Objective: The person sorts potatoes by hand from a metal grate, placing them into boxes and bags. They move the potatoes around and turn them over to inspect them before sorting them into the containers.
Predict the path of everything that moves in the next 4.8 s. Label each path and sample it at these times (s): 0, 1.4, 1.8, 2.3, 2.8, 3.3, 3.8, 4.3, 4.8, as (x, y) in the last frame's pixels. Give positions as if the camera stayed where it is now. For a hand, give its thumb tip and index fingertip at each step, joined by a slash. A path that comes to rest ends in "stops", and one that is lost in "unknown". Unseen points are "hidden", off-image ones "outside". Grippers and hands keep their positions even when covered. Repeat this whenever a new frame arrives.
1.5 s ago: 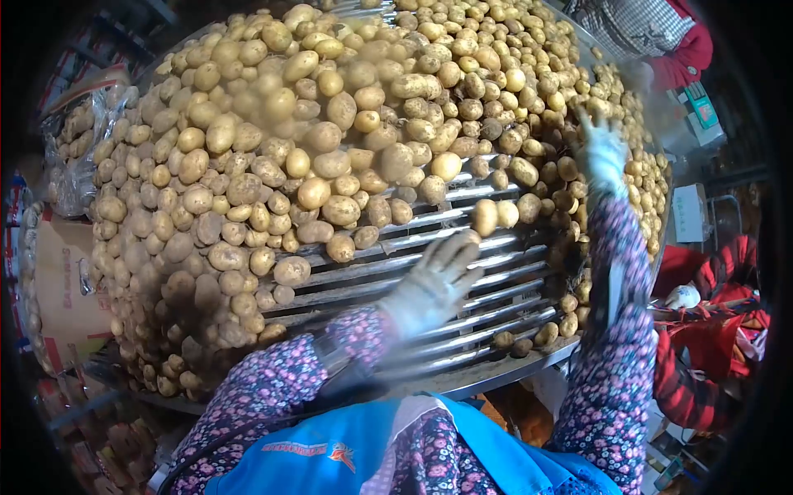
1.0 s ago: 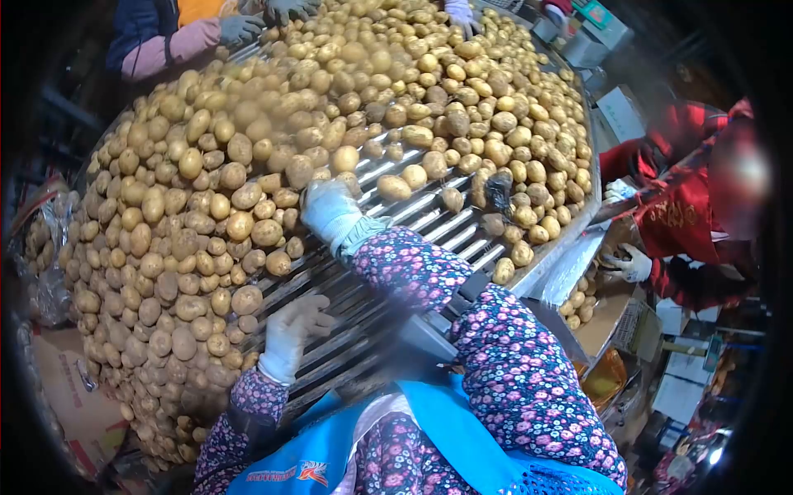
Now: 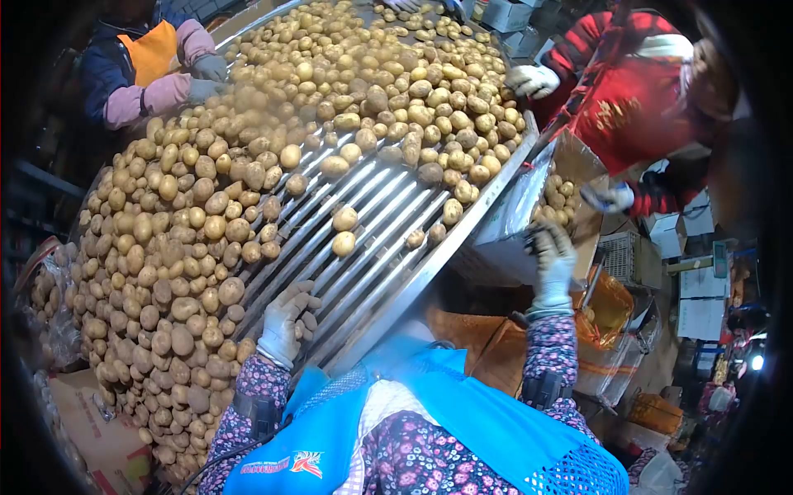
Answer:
handful of small potatoes: (538, 243) (513, 401) (611, 399) hidden hidden hidden hidden hidden hidden
left hand: (305, 296)/(310, 286) (372, 322)/(364, 284) (375, 325)/(365, 286) (353, 346)/(350, 322) (267, 405)/(251, 379) (221, 430)/(171, 426) (154, 365)/(126, 367) (216, 311)/(176, 291) (191, 331)/(178, 313)
right hand: (533, 233)/(534, 220) (524, 391)/(516, 383) (627, 386)/(620, 383) (605, 402)/(602, 393) (527, 304)/(519, 289) (246, 410)/(216, 405) (134, 342)/(112, 325) (194, 286)/(178, 270) (377, 213)/(364, 181)

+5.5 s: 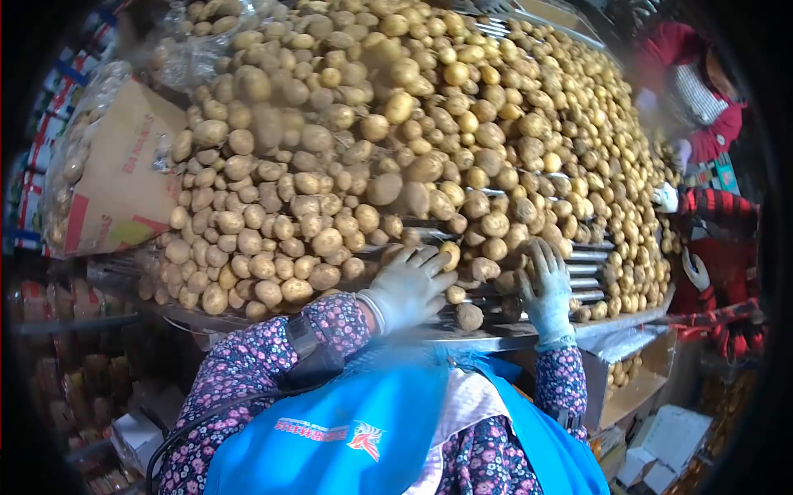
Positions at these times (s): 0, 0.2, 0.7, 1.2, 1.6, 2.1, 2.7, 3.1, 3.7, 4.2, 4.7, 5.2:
bunch of small potatoes: hidden hidden hidden hidden hidden hidden hidden hidden hidden hidden (406, 195) (363, 233)
left hand: (439, 293)/(443, 256) (397, 170)/(370, 141) (461, 277)/(459, 245) (357, 179)/(365, 149) (379, 204)/(404, 192) (405, 200)/(416, 188) (380, 257)/(377, 246) (385, 250)/(374, 238) (406, 257)/(404, 244) (333, 292)/(353, 275) (259, 243)/(258, 237) (269, 242)/(266, 240)
right hand: (522, 273)/(534, 243) (502, 268)/(511, 236) (499, 265)/(505, 239) (499, 270)/(505, 245) (486, 289)/(490, 256) (476, 289)/(478, 258) (471, 306)/(470, 280) (470, 321)/(474, 294) (422, 240)/(414, 218) (385, 181)/(389, 178) (410, 180)/(401, 168) (344, 226)/(348, 216)

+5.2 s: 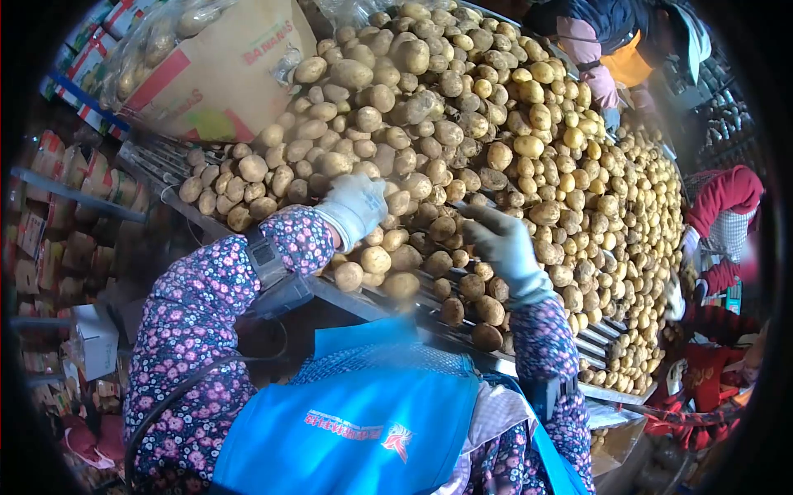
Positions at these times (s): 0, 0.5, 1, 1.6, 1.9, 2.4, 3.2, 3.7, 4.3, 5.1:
bunch of small potatoes: (477, 235) (418, 220) (489, 290) (499, 308) (499, 310) (511, 323) (525, 332) (524, 331) (522, 331) (517, 329)
left hand: (368, 203)/(363, 200) (290, 169)/(308, 156) (502, 256)/(505, 236) (387, 154)/(361, 125) (473, 259)/(473, 227) (456, 180)/(444, 141) (373, 137)/(374, 128) (399, 151)/(389, 146) (371, 135)/(378, 130) (416, 177)/(425, 166)
right hand: (468, 222)/(466, 215) (409, 214)/(407, 201) (509, 256)/(479, 244) (532, 273)/(490, 247) (528, 278)/(500, 252) (546, 305)/(520, 278) (556, 317)/(534, 291) (560, 319)/(533, 292) (553, 319)/(527, 305) (547, 321)/(517, 300)

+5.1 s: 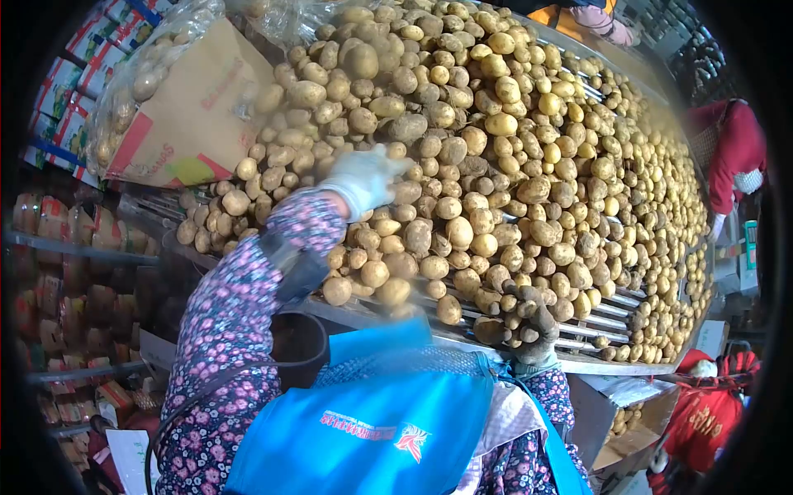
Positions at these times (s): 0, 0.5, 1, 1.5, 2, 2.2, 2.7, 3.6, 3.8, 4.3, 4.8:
bunch of small potatoes: (515, 319) (520, 326) (522, 328) (533, 316) (548, 295) (554, 298) (555, 333) (616, 284) (621, 271) (597, 234) (637, 301)
handful of small yellow potatoes: hidden hidden (369, 187) (463, 183) (471, 172) (475, 168) (482, 159) hidden hidden (503, 164) hidden
left hand: (385, 181)/(394, 168) (394, 169)/(401, 159) (374, 152)/(388, 150) (471, 141)/(485, 149) (528, 152)/(531, 143) (523, 147)/(517, 138) (512, 133)/(518, 133) (526, 166)/(520, 148) (534, 161)/(528, 146) (515, 174)/(521, 158) (511, 234)/(509, 216)
right hand: (545, 308)/(513, 288) (544, 320)/(510, 297) (547, 317)/(513, 294) (558, 307)/(532, 280) (568, 282)/(553, 258) (575, 290)/(558, 267) (578, 327)/(561, 299) (614, 280)/(615, 259) (620, 266)/(624, 247) (601, 229)/(598, 223) (659, 293)/(647, 272)

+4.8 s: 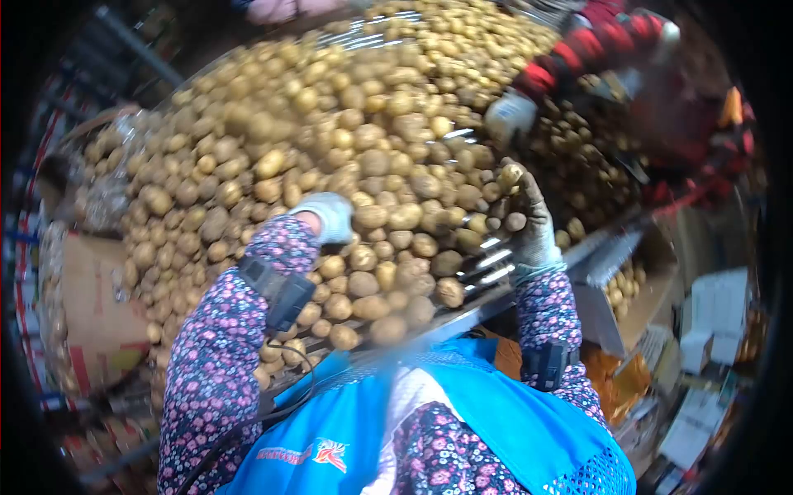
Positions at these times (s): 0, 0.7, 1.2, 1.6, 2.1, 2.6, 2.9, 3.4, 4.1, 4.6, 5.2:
bunch of small potatoes: (507, 202) (525, 315) (537, 348) (545, 362) (575, 413) (570, 490) outside (602, 472) hidden hidden hidden
handful of small yellow potatoes: hidden hidden hidden (352, 216) (567, 383) (611, 460) (619, 453) hidden hidden hidden hidden
left hand: (346, 238)/(339, 222) (356, 235)/(347, 213) (341, 251)/(339, 234) (377, 231)/(376, 217) (586, 379)/(590, 367) (625, 458)/(619, 462) (632, 450)/(624, 440) (593, 395)/(590, 399) (375, 360)/(370, 335) (308, 356)/(258, 299) (319, 352)/(269, 304)
right hand: (524, 176)/(498, 164) (560, 299)/(544, 286) (567, 333)/(554, 322) (574, 352)/(564, 338) (598, 407)/(588, 400) outside/(577, 490) outside (608, 477)/(609, 475) (505, 342)/(514, 317) (356, 327)/(331, 299) (487, 170)/(478, 130)

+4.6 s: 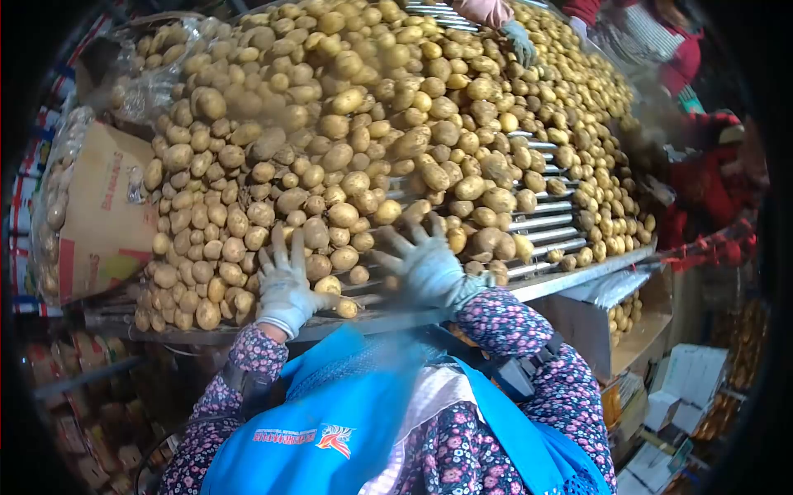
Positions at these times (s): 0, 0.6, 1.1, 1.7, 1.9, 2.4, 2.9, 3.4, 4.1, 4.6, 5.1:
large round brown potato: hidden (498, 272) (498, 272) (498, 272) (498, 272) (498, 272) (498, 272) (498, 272) (498, 272) (498, 272) (478, 286)
left hand: (332, 302)/(297, 230) (344, 300)/(308, 238) (377, 274)/(349, 203) (359, 232)/(359, 203) (353, 262)/(345, 229) (353, 257)/(347, 228) (351, 255)/(345, 228) stops
right hand: (393, 282)/(375, 248) (543, 173)/(546, 135) (442, 159)/(433, 143) (581, 174)/(585, 158) (566, 139)/(571, 130) (582, 155)/(579, 144) (528, 191)/(521, 172) (570, 164)/(573, 135) (484, 205)/(480, 185) (557, 258)/(563, 236) (497, 296)/(496, 270)

